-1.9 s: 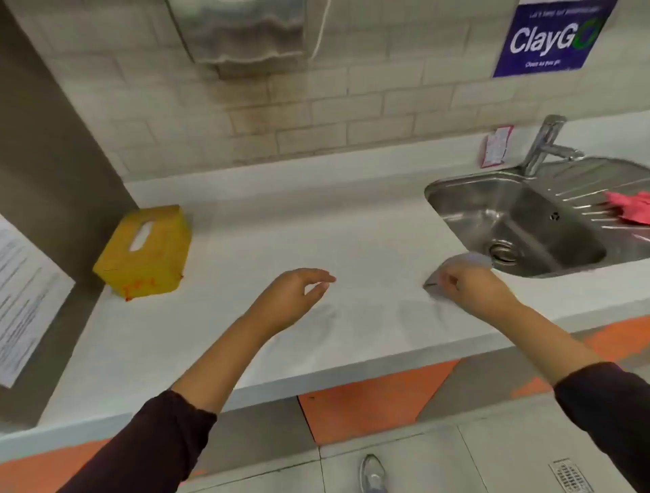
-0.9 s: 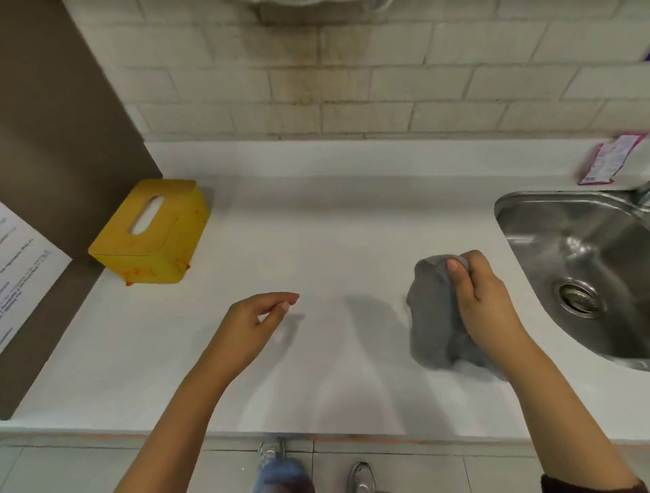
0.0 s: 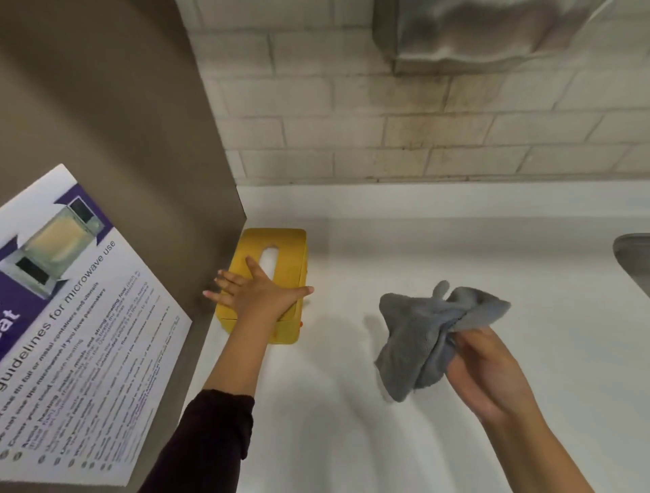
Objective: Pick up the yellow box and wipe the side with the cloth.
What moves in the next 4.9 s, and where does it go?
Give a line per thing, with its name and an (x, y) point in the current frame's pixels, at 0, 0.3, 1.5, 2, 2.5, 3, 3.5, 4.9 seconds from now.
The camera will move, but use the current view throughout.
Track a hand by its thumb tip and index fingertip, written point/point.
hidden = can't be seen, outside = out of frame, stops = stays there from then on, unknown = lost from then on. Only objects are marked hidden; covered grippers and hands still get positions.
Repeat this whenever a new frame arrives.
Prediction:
yellow tissue box: (266, 283) (264, 283) (422, 373) (413, 372) (414, 369) (416, 369) (418, 370) (421, 360)
grey cloth: (429, 335) (442, 358) (512, 399) (496, 370) (492, 370) (470, 364) (460, 358) (449, 373)
left hand: (313, 286)/(244, 255) (302, 285)/(244, 251) (433, 364)/(420, 338) (425, 352)/(418, 325) (421, 335)/(431, 311) (423, 327)/(437, 313) (420, 326)/(439, 317) (410, 324)/(422, 315)
right hand: (446, 317)/(444, 324) (474, 322)/(457, 325) (508, 395)/(488, 390) (471, 370)/(490, 327) (450, 394)/(471, 367) (470, 373)/(459, 374) (455, 379)/(455, 352) (448, 406)/(434, 342)

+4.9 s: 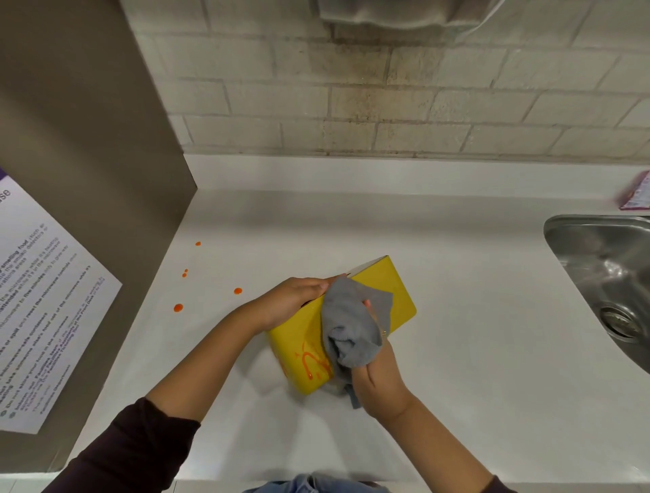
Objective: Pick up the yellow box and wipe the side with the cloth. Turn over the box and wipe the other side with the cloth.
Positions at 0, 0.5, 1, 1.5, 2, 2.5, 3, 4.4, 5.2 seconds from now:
yellow tissue box: (340, 320) (340, 322) (340, 324) (339, 320) (336, 313) (336, 320) (338, 323) (342, 298) (343, 304)
grey cloth: (352, 327) (342, 341) (337, 355) (312, 348) (318, 375) (386, 387) (413, 399) (415, 397) (430, 374)
left hand: (328, 285)/(343, 278) (332, 286)/(348, 279) (333, 291)/(347, 283) (330, 286)/(345, 280) (326, 280)/(343, 274) (327, 279)/(346, 273) (333, 281)/(352, 277) (315, 269)/(325, 257) (303, 272)/(327, 262)
right hand: (338, 352)/(350, 303) (339, 361)/(337, 318) (313, 407)/(318, 351) (295, 351)/(293, 310) (315, 378)/(294, 353) (405, 365)/(405, 399) (400, 366)/(415, 361) (415, 373)/(380, 346) (445, 366)/(436, 364)

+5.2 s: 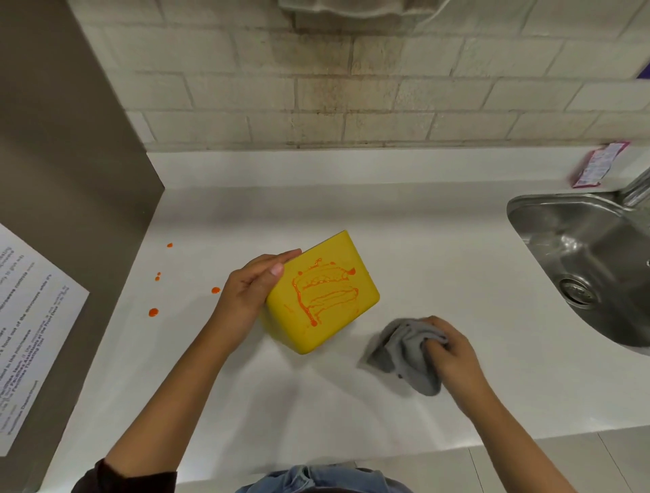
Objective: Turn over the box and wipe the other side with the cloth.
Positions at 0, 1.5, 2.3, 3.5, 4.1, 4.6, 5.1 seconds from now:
yellow tissue box: (321, 292) (305, 287) (302, 284) (299, 286) (305, 278) (305, 275) (305, 273)
grey cloth: (408, 352) (336, 268) (325, 265) (326, 278) (295, 292) (297, 299) (298, 303)
left hand: (279, 264)/(302, 252) (273, 254)/(295, 246) (270, 251)/(292, 246) (275, 251)/(291, 240) (271, 247)/(294, 244) (266, 244)/(291, 244) (262, 240)/(286, 242)
right hand: (422, 343)/(414, 342) (327, 276)/(326, 254) (326, 270)/(305, 237) (331, 279)/(308, 251) (300, 299)/(271, 275) (305, 305)/(273, 293) (305, 306)/(275, 295)

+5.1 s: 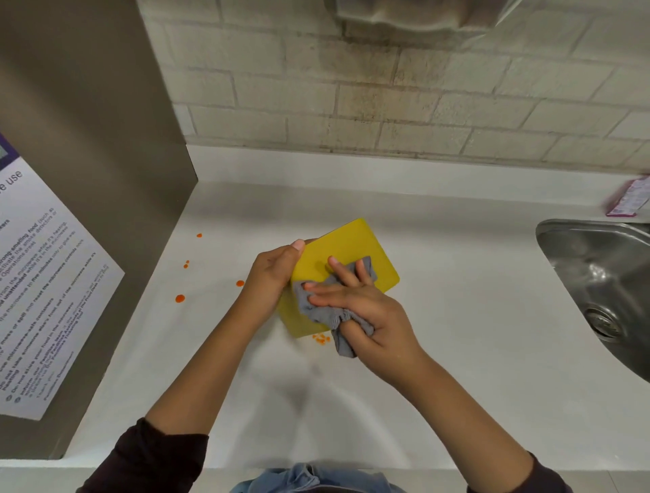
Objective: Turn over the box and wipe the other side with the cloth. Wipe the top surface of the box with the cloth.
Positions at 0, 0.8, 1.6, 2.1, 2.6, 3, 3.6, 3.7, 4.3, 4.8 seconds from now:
yellow tissue box: (338, 275) (300, 289) (260, 329) stops
grey cloth: (332, 304) (387, 321) (338, 311) (303, 295) (301, 287) (298, 290) (281, 289) (269, 306) (285, 297) (280, 297)
left hand: (299, 239)/(323, 244) (259, 289)/(282, 251) (192, 295)/(224, 309) (183, 309)/(219, 318) (193, 313)/(215, 321) (196, 313)/(220, 317) (199, 314)/(216, 321) (200, 314)/(218, 321) (198, 313)/(221, 315) (197, 315)/(222, 318)
right hand: (339, 308)/(310, 294) (389, 297)/(393, 289) (349, 289)/(336, 287) (318, 277)/(302, 272) (313, 288)/(297, 270) (314, 289)/(296, 279) (291, 285)/(273, 268) (279, 303)/(260, 289) (297, 298)/(278, 284) (294, 298)/(275, 286)

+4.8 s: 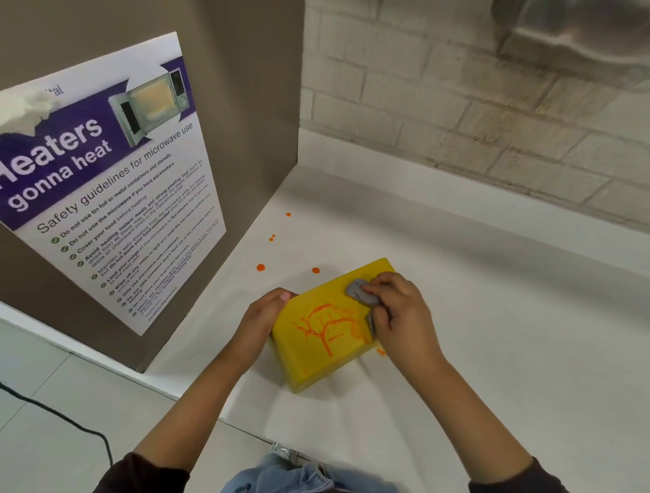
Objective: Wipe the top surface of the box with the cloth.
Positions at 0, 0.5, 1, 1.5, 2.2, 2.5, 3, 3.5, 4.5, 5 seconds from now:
grey cloth: (365, 299) (350, 295) (337, 302) (326, 307) (333, 311) (308, 329) (320, 341) (323, 337) (391, 322) (373, 328)
right hand: (379, 305)/(362, 286) (359, 304)/(348, 278) (345, 308)/(334, 284) (336, 315)/(321, 293) (347, 311)/(324, 297) (326, 328)/(291, 317) (338, 330)/(304, 333) (339, 337)/(310, 322) (413, 300)/(391, 280) (404, 328)/(377, 322)

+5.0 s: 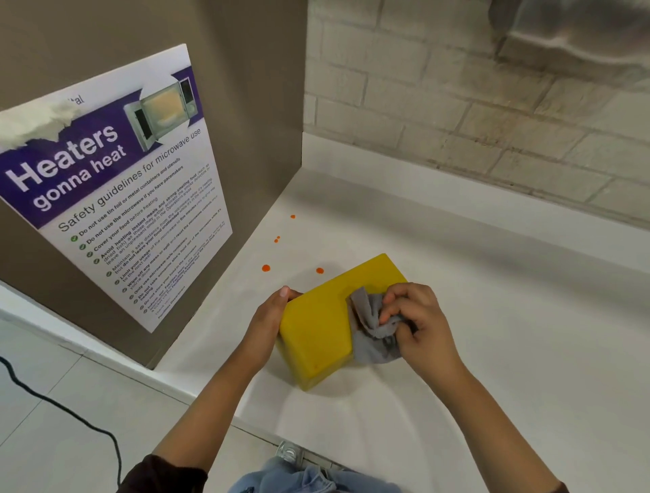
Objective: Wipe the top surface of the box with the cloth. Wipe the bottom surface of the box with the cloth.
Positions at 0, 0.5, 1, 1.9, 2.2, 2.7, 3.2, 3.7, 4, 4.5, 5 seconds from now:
yellow tissue box: (342, 318) (345, 317) (348, 315) (343, 320) (340, 318) (307, 310) (297, 313) (296, 313) (294, 316) stops
grey cloth: (376, 324) (371, 319) (320, 334) (420, 332) (421, 322) (387, 324) (346, 287) (332, 284) (314, 259) (307, 265) (296, 274)
left hand: (283, 285)/(304, 299) (282, 283)/(303, 298) (288, 284)/(311, 301) (334, 271)/(341, 284) (380, 252)/(363, 264) (276, 255)/(294, 259) (252, 263)/(276, 272) (247, 264)/(277, 271) (251, 261)/(270, 274) (242, 262)/(271, 272) (237, 259)/(267, 268)
right hand: (405, 325)/(379, 319) (370, 345)/(370, 305) (325, 356)/(315, 340) (432, 324)/(416, 313) (429, 314)/(418, 305) (387, 317)/(369, 295) (340, 268)/(325, 243) (335, 298)/(306, 268) (318, 257)/(307, 229) (308, 263)/(298, 234) (295, 268)/(279, 241)

